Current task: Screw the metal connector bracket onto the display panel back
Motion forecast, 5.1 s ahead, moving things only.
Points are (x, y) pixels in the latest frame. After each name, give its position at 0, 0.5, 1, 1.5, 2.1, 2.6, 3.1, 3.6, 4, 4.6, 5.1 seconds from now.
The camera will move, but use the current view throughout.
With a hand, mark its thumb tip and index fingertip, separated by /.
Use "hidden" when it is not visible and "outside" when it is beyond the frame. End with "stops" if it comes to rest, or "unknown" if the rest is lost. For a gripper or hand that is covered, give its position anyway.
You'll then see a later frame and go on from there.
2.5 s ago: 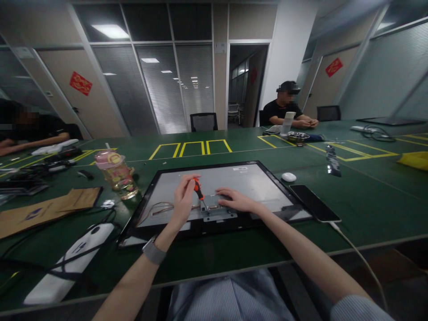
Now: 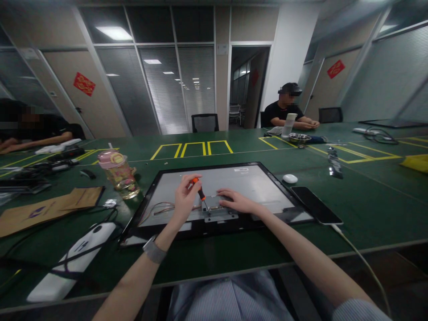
left hand: (199, 182)/(201, 177) (199, 182)/(200, 179) (199, 182)/(200, 178) (200, 183)/(201, 178) (197, 182)/(201, 175) (206, 189)/(206, 181) (203, 186)/(205, 178) (200, 183)/(203, 181) (195, 180)/(200, 179) (196, 180)/(200, 181) (198, 182)/(201, 182)

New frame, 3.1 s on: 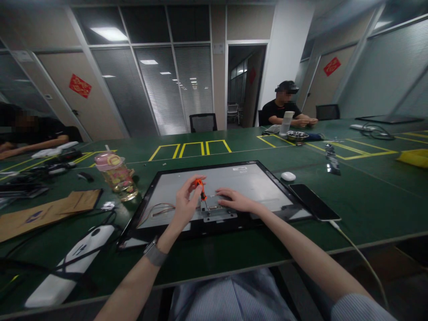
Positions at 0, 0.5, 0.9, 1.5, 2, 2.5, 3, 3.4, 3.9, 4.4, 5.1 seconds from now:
left hand: (201, 186)/(203, 178) (198, 183)/(201, 181) (193, 180)/(198, 179) stops

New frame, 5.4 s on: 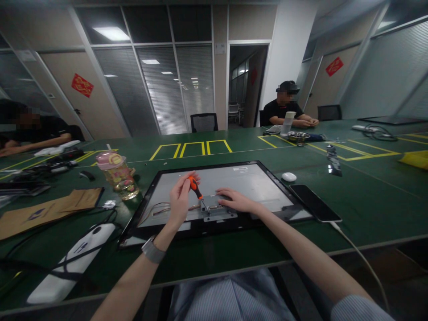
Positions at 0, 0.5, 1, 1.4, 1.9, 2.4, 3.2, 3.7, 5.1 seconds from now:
left hand: (190, 180)/(195, 174) (190, 182)/(197, 175) (193, 183)/(199, 178) (199, 184)/(199, 180) (199, 185)/(198, 179) (198, 185)/(198, 177) (190, 182)/(196, 175) stops

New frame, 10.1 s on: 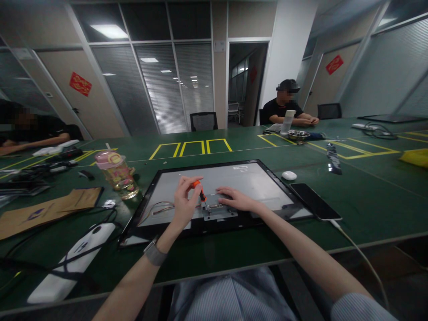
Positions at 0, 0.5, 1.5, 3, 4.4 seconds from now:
left hand: (200, 185)/(202, 179) (197, 184)/(201, 179) (194, 182)/(199, 179) (197, 182)/(201, 177) (191, 182)/(199, 175)

